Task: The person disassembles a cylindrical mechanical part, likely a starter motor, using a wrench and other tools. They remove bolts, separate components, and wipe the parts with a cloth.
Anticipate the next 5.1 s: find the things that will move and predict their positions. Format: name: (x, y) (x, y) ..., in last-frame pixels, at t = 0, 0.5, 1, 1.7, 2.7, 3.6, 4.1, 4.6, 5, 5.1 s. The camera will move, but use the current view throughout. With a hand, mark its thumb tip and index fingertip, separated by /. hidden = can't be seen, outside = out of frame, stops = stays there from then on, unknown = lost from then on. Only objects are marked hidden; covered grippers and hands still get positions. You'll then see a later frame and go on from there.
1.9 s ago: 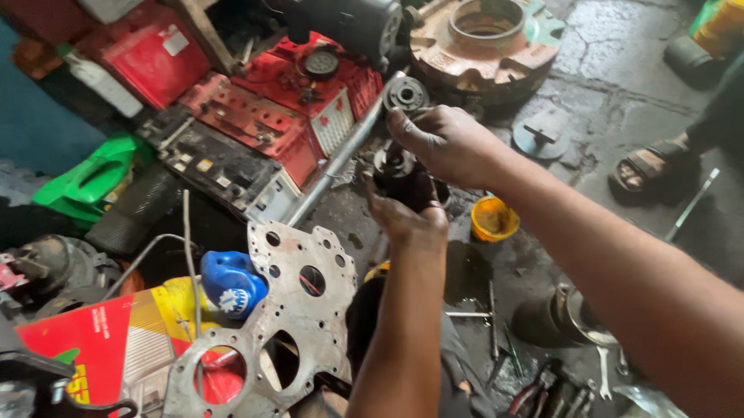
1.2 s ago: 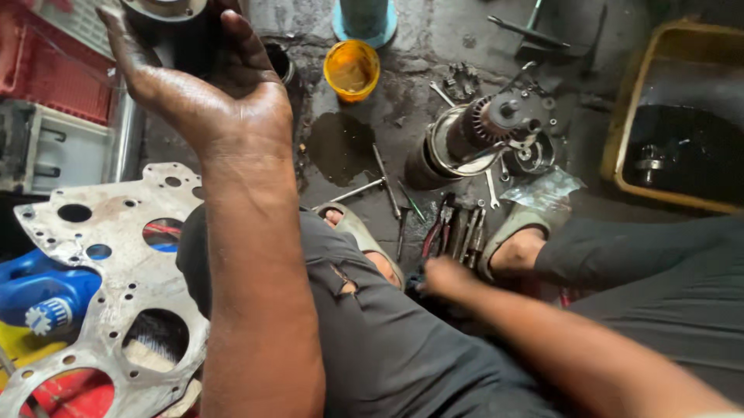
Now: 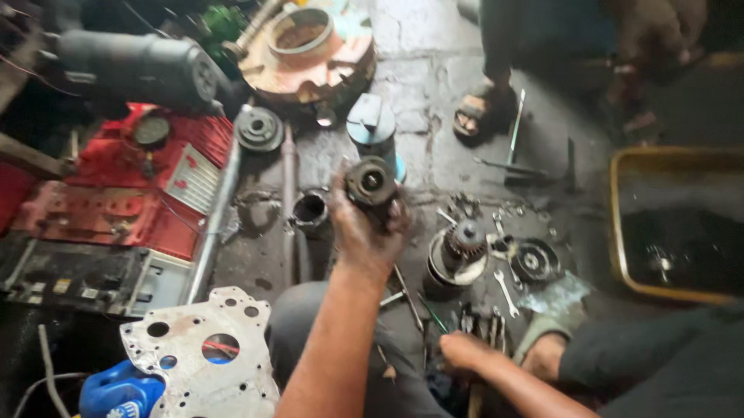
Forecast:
black cylindrical starter solenoid: (372, 189) (461, 229) (491, 262) (506, 263) (527, 234) (530, 225) (513, 235) (505, 234) stops
left hand: (341, 164)/(381, 176) (486, 263)/(425, 164) (501, 294)/(469, 210) (488, 269)/(481, 211) (516, 250)/(498, 193) (448, 232)/(414, 191) (451, 241)/(413, 198) (464, 277)/(419, 238) (474, 270)/(413, 241) (468, 263)/(414, 238)
right hand: (439, 366)/(432, 343) (493, 248)/(467, 226) (479, 299)/(490, 229) (480, 297)/(494, 231) (495, 265)/(511, 214) (518, 239)/(548, 197) (505, 259)/(515, 219) (479, 250)/(493, 220) (478, 255)/(485, 228) (479, 252)/(487, 229)

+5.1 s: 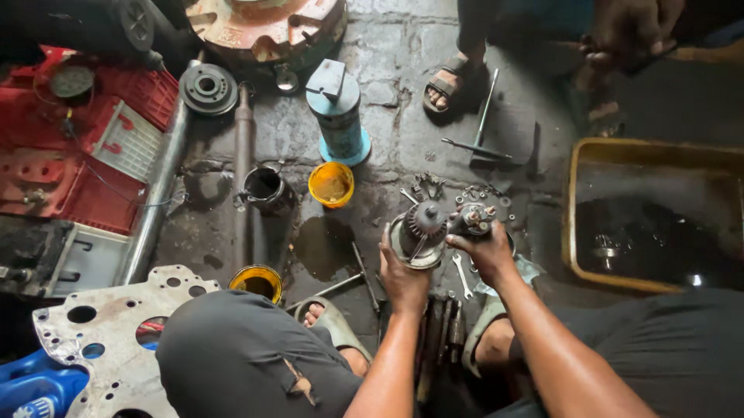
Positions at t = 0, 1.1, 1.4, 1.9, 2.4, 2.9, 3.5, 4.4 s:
black cylindrical starter solenoid: (472, 221) (436, 197) (426, 200) (435, 206) (428, 212) (426, 208) (429, 204) (427, 202)
starter motor housing with armature: (420, 233) (413, 232) (408, 231) (443, 263) (457, 255) (462, 236) (475, 223) (466, 240)
left hand: (436, 250)/(385, 221) (442, 271)/(386, 244) (436, 271)/(381, 249) (441, 180)/(418, 172) (430, 181)/(422, 175) (422, 186)/(409, 174) (424, 185)/(415, 176) (426, 179)/(410, 170)
right hand: (448, 239)/(458, 217) (427, 222)/(453, 201) (421, 227)/(448, 204) (429, 238)/(444, 212) (435, 250)/(457, 234) (442, 254)/(457, 223) (488, 209)/(499, 212) (498, 140)/(497, 138)

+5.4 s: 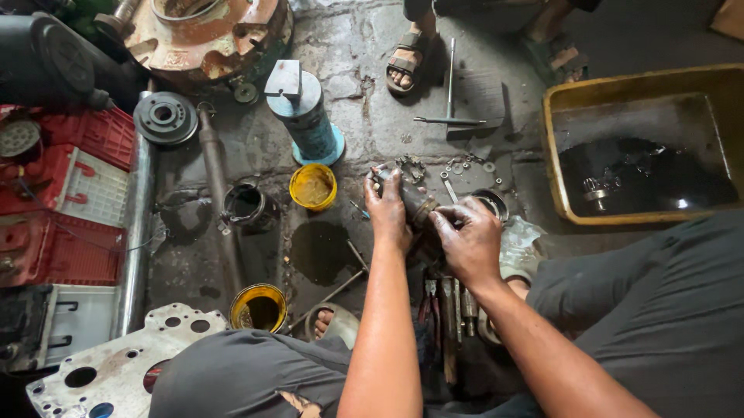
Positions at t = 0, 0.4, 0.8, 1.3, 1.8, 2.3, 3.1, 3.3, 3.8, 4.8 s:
left hand: (396, 173)/(378, 165) (393, 175)/(376, 166) (390, 173)/(378, 166) (391, 180)/(380, 170) (401, 175)/(383, 168) (393, 182)/(370, 170) (403, 189)/(371, 177) (410, 197)/(381, 176) (421, 235)/(367, 178) (424, 234)/(368, 181)

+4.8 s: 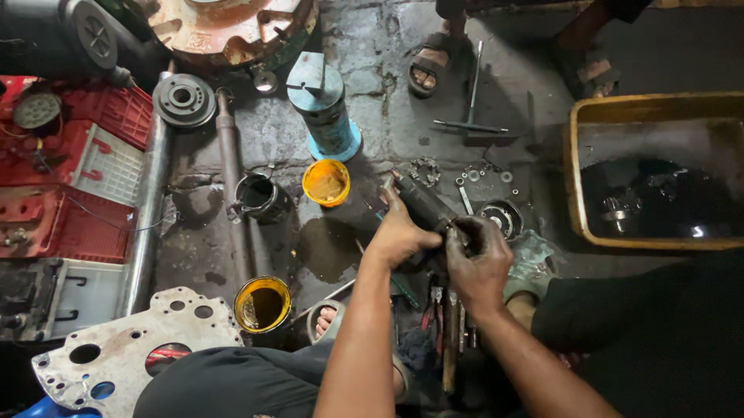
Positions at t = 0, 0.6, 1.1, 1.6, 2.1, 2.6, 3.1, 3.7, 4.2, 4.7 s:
starter motor housing with armature: (442, 247) (440, 246) (464, 238) (464, 227) (456, 233) (451, 240) stops
left hand: (439, 238)/(385, 178) (441, 233)/(389, 176) (443, 234)/(394, 168) (439, 221)/(405, 193) (425, 198)/(381, 188) stops

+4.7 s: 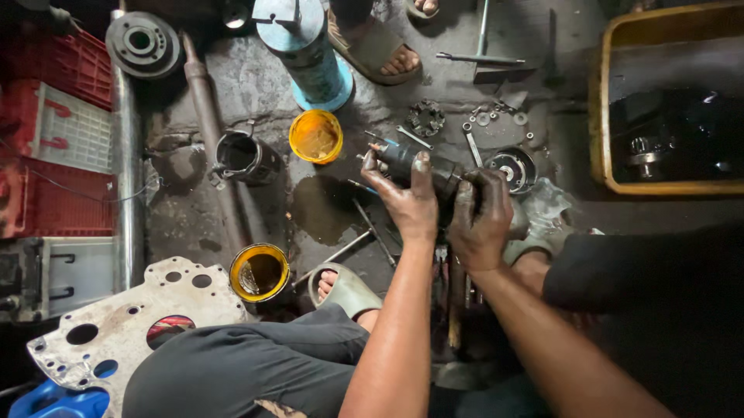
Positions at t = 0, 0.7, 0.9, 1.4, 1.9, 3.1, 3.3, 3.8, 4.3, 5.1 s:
starter motor housing with armature: (448, 201) (449, 200) (449, 201) (448, 205) (452, 200) (474, 205) (474, 204) (471, 210) (472, 193) (465, 178)
left hand: (424, 157)/(376, 148) (429, 153)/(375, 144) (429, 154)/(376, 143) (427, 158)/(375, 145) (415, 157)/(367, 154) (453, 179)/(369, 144) (449, 176)/(362, 146) (449, 192)/(364, 154) (446, 194)/(357, 148) (448, 184)/(367, 160)
right hand: (467, 184)/(472, 175) (468, 182)/(470, 176) (469, 184)/(473, 174) (464, 184)/(468, 178) (467, 187)/(469, 171) (537, 149)/(525, 142) (594, 172)/(590, 170) (503, 211)/(502, 217) (450, 233)/(451, 239) (430, 157)/(432, 158)

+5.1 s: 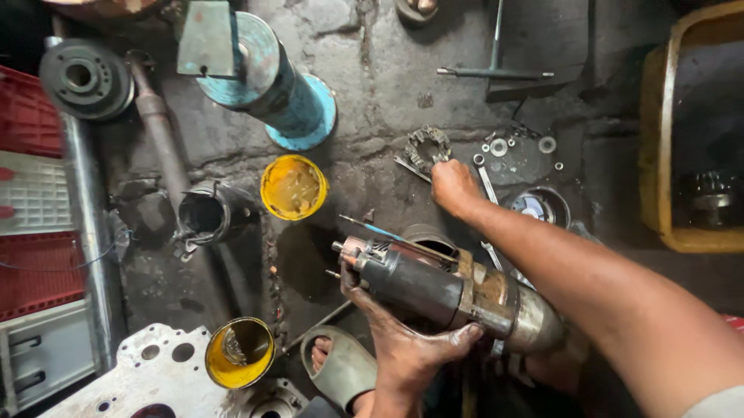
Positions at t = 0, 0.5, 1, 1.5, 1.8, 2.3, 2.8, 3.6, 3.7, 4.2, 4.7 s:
black cylindrical starter solenoid: (409, 282) (415, 282) (412, 260) (417, 258) (421, 260) (422, 264) (420, 250) (423, 259) stops
starter motor housing with armature: (500, 308) (510, 339) (509, 322) (513, 318) (514, 325) (517, 331) (495, 310) (496, 319) (498, 320) (496, 318) (504, 316)
small silver wrench: (413, 170) (437, 192) outside outside outside outside outside outside outside outside (587, 342)
left hand: (475, 331)/(355, 255) (477, 333)/(363, 254) (475, 298)/(353, 237) (484, 292)/(351, 236) (485, 297)/(358, 236) (488, 303)/(357, 235) (486, 285)/(354, 236) (492, 289)/(361, 231) (494, 300)/(365, 231) (492, 293)/(359, 230) (490, 294)/(364, 228)
right hand: (441, 183)/(443, 182) (467, 185)/(461, 188) (597, 256)/(563, 254) (556, 288)/(536, 303) (535, 307)/(509, 307) (546, 308)/(515, 296) (519, 328)/(511, 313) (524, 319)/(517, 307) (535, 281)/(524, 276) (526, 320)/(519, 302) (560, 210)/(540, 229)

